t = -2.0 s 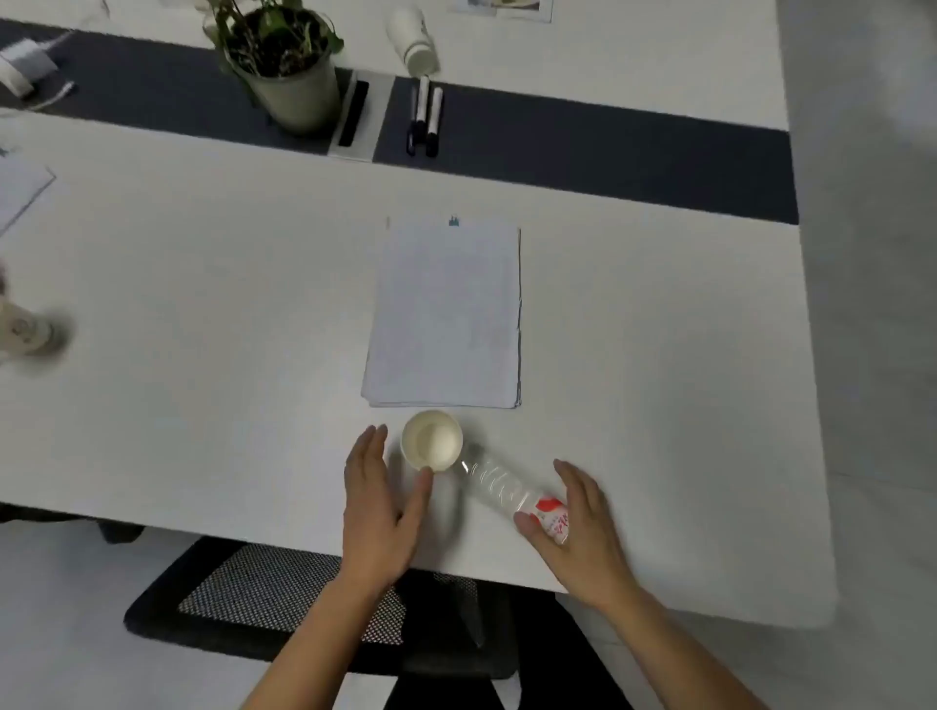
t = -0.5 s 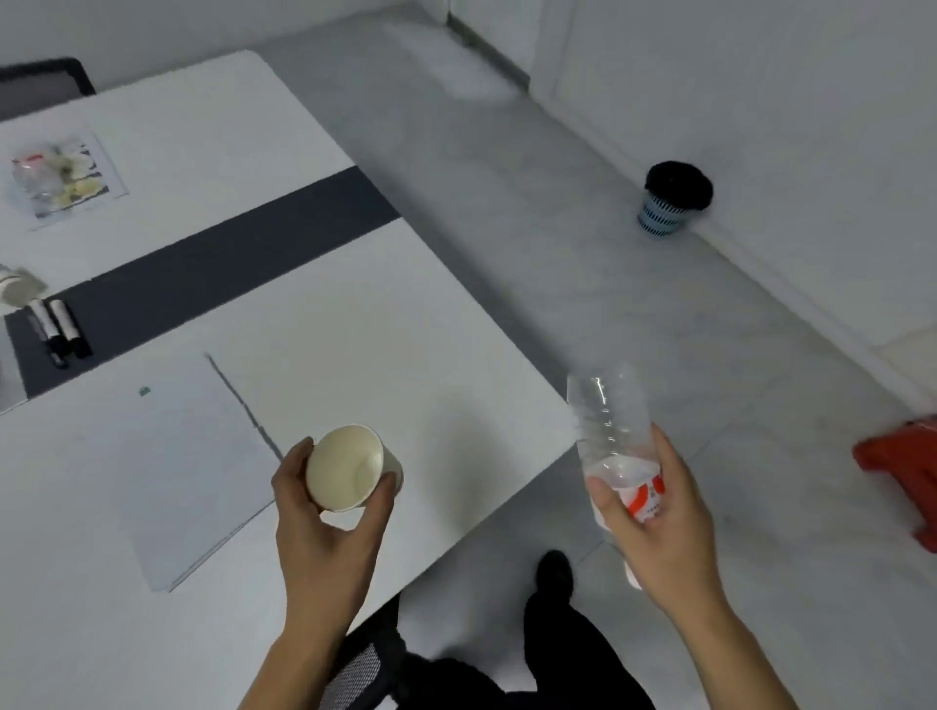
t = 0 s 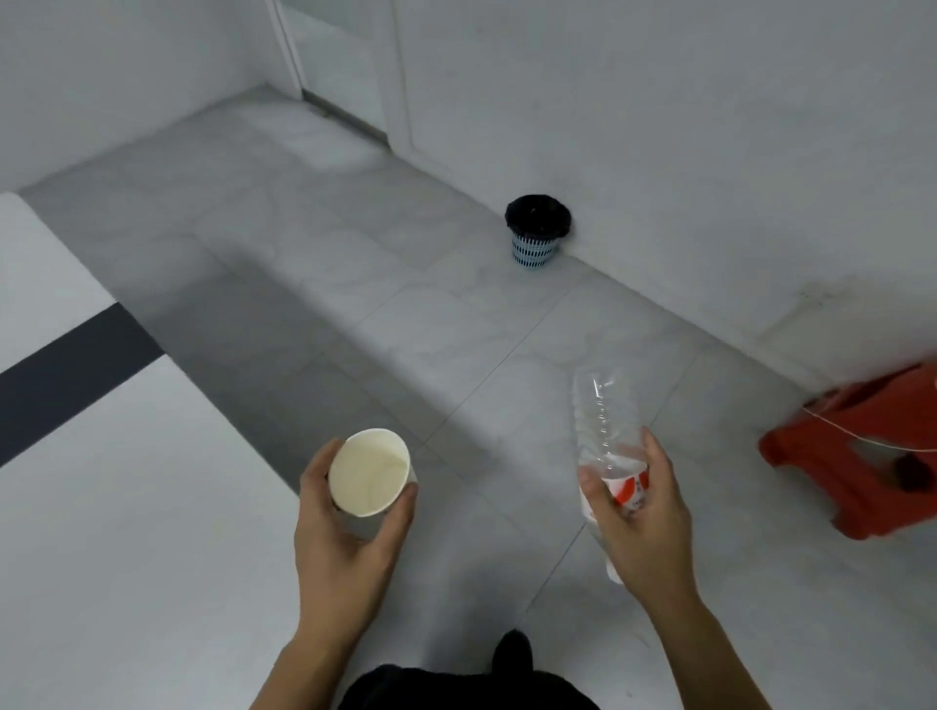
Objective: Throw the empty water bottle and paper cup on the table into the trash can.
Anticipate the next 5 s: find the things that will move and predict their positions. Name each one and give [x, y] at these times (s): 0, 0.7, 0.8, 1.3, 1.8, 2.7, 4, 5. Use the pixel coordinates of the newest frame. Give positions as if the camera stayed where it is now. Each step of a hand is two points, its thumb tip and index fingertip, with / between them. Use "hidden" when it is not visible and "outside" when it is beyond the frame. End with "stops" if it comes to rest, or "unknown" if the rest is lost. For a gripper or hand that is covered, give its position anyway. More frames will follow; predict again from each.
white paper cup: [370, 473] [522, 106] [535, 64] [560, 10] [532, 152] [531, 145] hidden hidden
clear plastic bottle with red label: [611, 461] [656, 143] [662, 112] [625, 62] [563, 188] [538, 161] hidden hidden
left hand: [418, 494]/[354, 445] [536, 147]/[501, 119] [546, 108]/[513, 82] [566, 49]/[536, 40] [537, 175]/[519, 170] [521, 159]/[516, 165] [686, 197]/[692, 188] outside
right hand: [584, 475]/[635, 428] [639, 148]/[669, 138] [644, 114]/[675, 106] [618, 51]/[636, 59] [559, 186]/[571, 184] [562, 163]/[563, 169] [553, 138]/[533, 134] outside

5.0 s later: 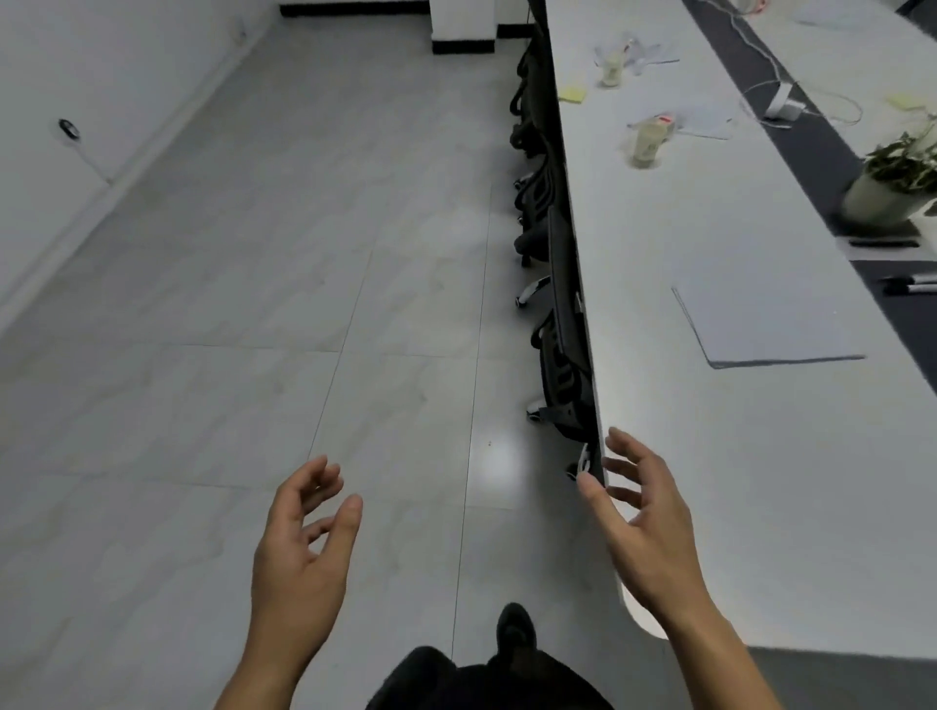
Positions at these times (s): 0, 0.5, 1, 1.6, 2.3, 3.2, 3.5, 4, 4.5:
white paper cup: [647, 145] [647, 145] [647, 145] [647, 145] [647, 145] [688, 87] [642, 13] [448, 31] [300, 146]
clear plastic bottle with red label: [656, 129] [656, 129] [656, 129] [656, 129] [656, 129] [679, 57] outside outside [449, 82]
left hand: [354, 503]/[331, 460] [323, 207]/[312, 188] [407, 87]/[405, 70] [492, 29]/[498, 16] [615, 66]/[626, 61] [670, 60]/[677, 54] outside outside [421, 82]/[456, 76]
right hand: [584, 480]/[609, 432] [453, 207]/[472, 189] [492, 114]/[511, 103] [545, 44]/[563, 39] [628, 90]/[651, 92] [675, 84]/[700, 90] [632, 16]/[654, 15] [460, 34]/[447, 37] [325, 150]/[288, 154]

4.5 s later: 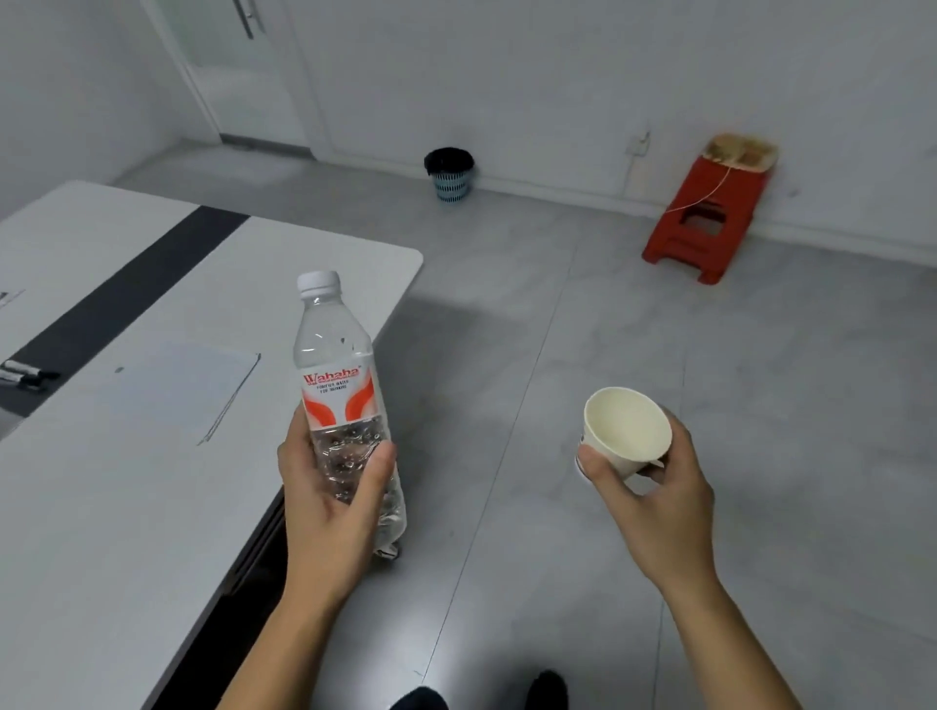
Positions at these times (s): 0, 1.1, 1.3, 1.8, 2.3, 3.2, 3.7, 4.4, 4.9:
white paper cup: [622, 433] [565, 88] [536, 43] [476, 10] [468, 29] [441, 149] [441, 171] stops
clear plastic bottle with red label: [346, 413] [484, 57] [469, 24] [427, 8] [429, 25] [418, 126] [423, 135] [436, 133] [436, 133]
left hand: [386, 449]/[334, 395] [496, 69]/[475, 66] [480, 38]/[461, 35] [435, 11]/[419, 22] [435, 29]/[424, 39] [423, 133]/[415, 138] [434, 143]/[422, 147] [432, 137]/[428, 142] [395, 27]/[389, 29]
right hand: [585, 456]/[637, 408] [551, 93]/[568, 80] [525, 46]/[538, 36] [469, 16]/[477, 0] [462, 31]/[469, 24] [437, 150]/[442, 146] [452, 165]/[454, 158] [458, 141]/[462, 144] [424, 20]/[420, 23]

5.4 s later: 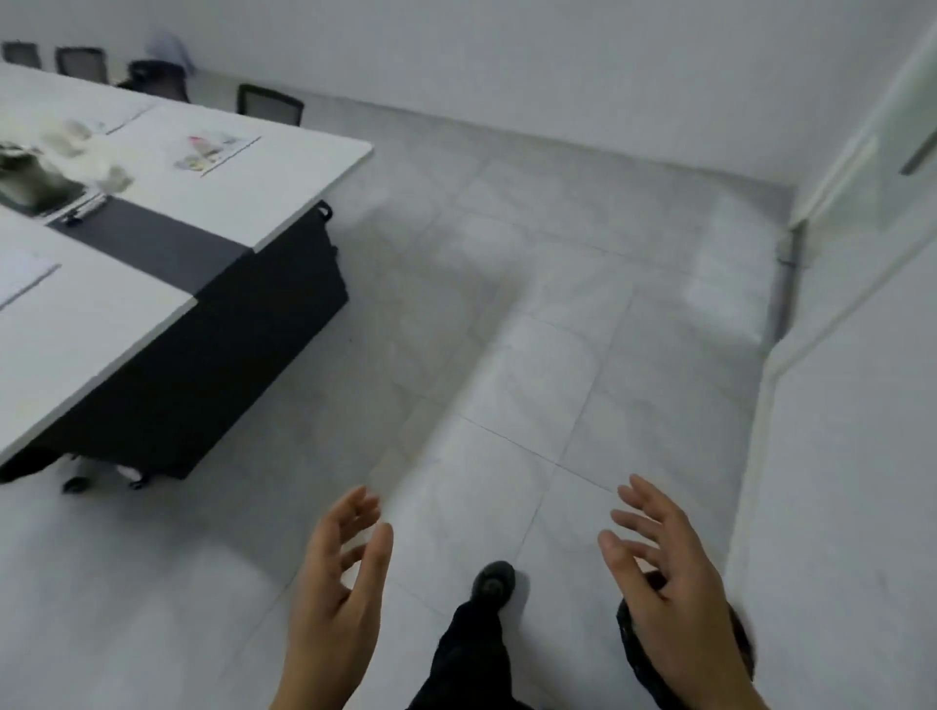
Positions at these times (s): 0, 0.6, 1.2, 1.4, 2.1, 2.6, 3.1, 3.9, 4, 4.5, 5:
left hand: [388, 532]/[375, 492] outside outside outside outside outside outside outside outside outside outside
right hand: [605, 544]/[623, 483] [20, 701]/outside outside outside outside outside outside outside outside outside outside

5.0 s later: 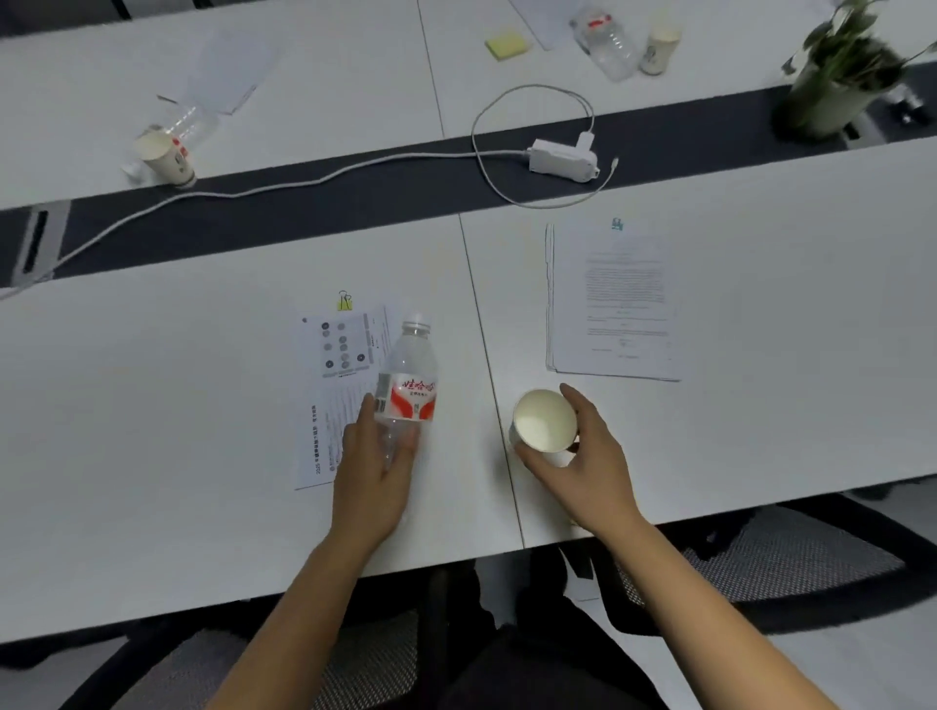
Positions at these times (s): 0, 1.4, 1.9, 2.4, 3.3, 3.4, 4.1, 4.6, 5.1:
white paper cup: [545, 422] outside outside outside outside outside outside outside outside
clear plastic bottle with red label: [406, 395] outside outside outside outside outside outside outside outside
left hand: [414, 426]/[377, 389] outside outside outside outside outside outside outside outside
right hand: [519, 445]/[562, 385] outside outside outside outside outside outside outside outside

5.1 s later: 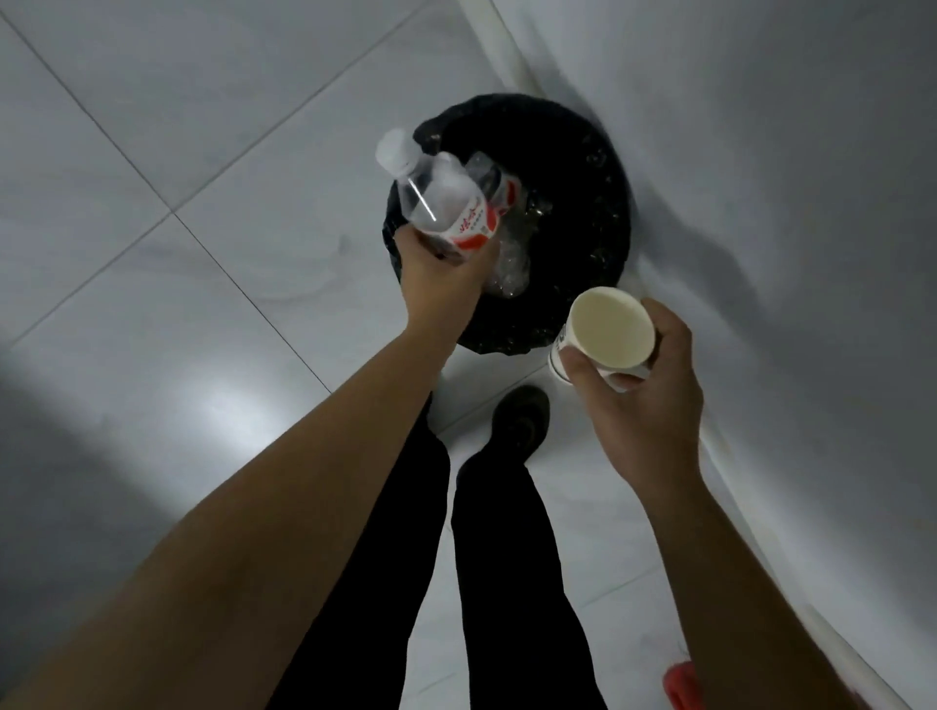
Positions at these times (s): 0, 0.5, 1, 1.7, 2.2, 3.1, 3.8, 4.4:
white paper cup: [605, 334] [547, 272] [456, 244] [459, 281] [459, 281] hidden hidden hidden
clear plastic bottle with red label: [458, 217] [524, 201] [524, 201] [524, 201] hidden hidden hidden hidden
left hand: [501, 246]/[442, 229] [424, 310]/[385, 259] [415, 335]/[402, 283] unknown
right hand: [555, 354]/[628, 302] [525, 291]/[588, 237] [449, 284]/[505, 206] unknown

